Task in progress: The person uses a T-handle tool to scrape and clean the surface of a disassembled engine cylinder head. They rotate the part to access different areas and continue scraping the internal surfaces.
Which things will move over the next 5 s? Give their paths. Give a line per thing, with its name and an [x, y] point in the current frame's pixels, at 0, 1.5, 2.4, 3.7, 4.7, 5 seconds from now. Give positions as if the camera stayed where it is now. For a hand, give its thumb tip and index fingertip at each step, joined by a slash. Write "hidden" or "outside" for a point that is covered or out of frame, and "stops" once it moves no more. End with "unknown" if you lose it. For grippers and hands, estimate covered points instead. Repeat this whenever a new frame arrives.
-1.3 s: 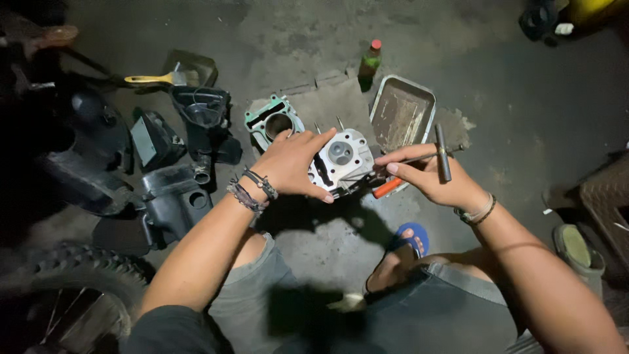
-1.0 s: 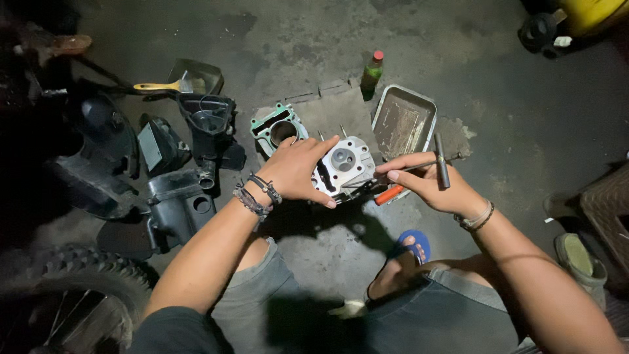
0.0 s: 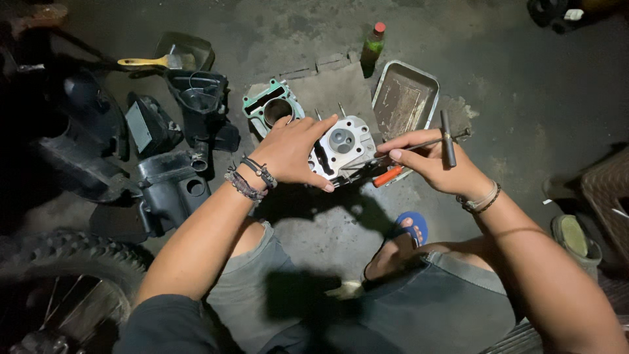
metal T-handle scraper tool: [418, 147] [416, 148] [414, 160] [417, 153] [416, 147] [417, 146]

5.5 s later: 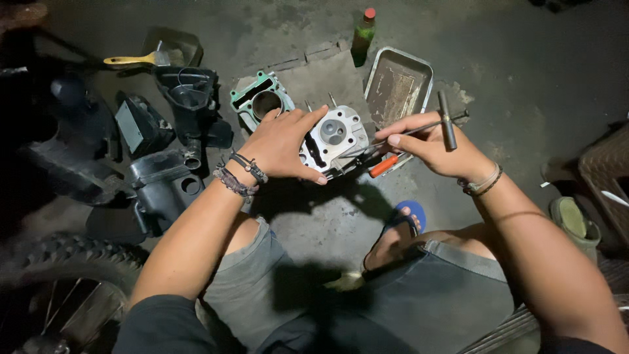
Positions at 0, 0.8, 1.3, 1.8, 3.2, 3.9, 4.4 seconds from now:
metal T-handle scraper tool: [416, 131] [420, 123] [415, 126] [419, 123] [439, 91] [462, 81] [446, 86]
silver engine cylinder head: [332, 139] [332, 139] [332, 138] [334, 139] [335, 141] [346, 144] [341, 133]
left hand: [325, 186]/[326, 109] [324, 183]/[326, 108] [325, 183]/[326, 108] [324, 184]/[325, 108] [329, 185]/[331, 110] [350, 138]/[335, 98] [340, 102]/[333, 83]
right hand: [388, 138]/[375, 133] [393, 133]/[383, 127] [391, 136]/[382, 132] [392, 130]/[383, 128] [439, 83]/[416, 83] [460, 73]/[439, 68] [434, 77]/[417, 70]

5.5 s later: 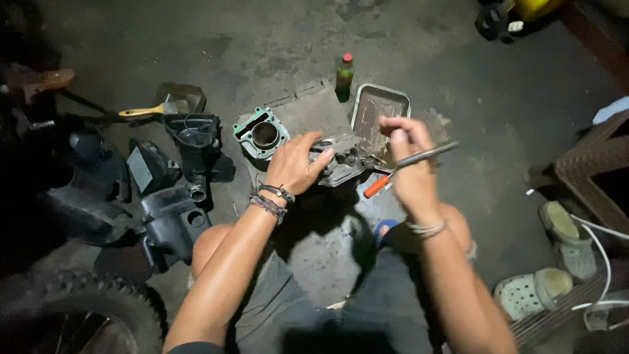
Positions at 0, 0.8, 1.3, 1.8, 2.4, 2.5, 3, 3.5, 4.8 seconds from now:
metal T-handle scraper tool: [405, 149] [377, 185] [397, 228] [356, 243] [353, 243] [349, 247] [347, 242] [344, 245] [338, 246]
silver engine cylinder head: [339, 159] [325, 173] stops
left hand: [333, 152]/[322, 137] [312, 172]/[312, 151] [310, 170]/[311, 155] [312, 172]/[312, 155] [312, 173]/[308, 153] [312, 172]/[308, 152] [309, 170]/[305, 151] stops
right hand: [398, 129]/[385, 120] [362, 169]/[353, 162] [391, 213]/[365, 202] [345, 233]/[337, 228] [339, 237]/[337, 226] [333, 242]/[329, 228] [331, 233]/[326, 220] [327, 239]/[328, 230] [322, 241]/[325, 231]

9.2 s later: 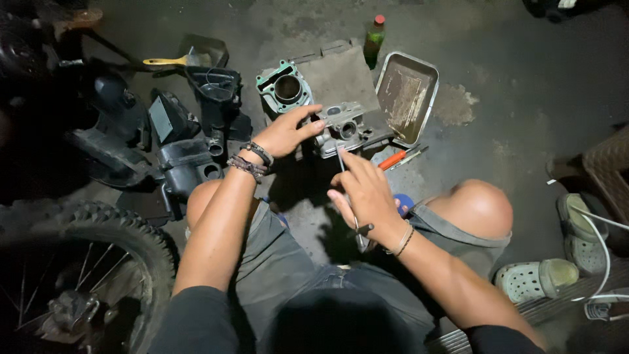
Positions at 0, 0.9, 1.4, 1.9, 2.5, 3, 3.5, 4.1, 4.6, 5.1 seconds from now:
metal T-handle scraper tool: [351, 201] [356, 200] [365, 193] [361, 197] [365, 189] [363, 194] [363, 190] stops
left hand: [323, 125]/[322, 107] [314, 121]/[312, 97] [313, 118]/[315, 103] stops
right hand: [330, 193]/[337, 184] [336, 195]/[342, 185] [345, 183]/[352, 177] [340, 187]/[347, 179] [344, 182]/[350, 175] [341, 188]/[346, 180] [341, 186]/[346, 178] [344, 182]/[348, 173] [341, 185]/[345, 175] [344, 180]/[346, 171]

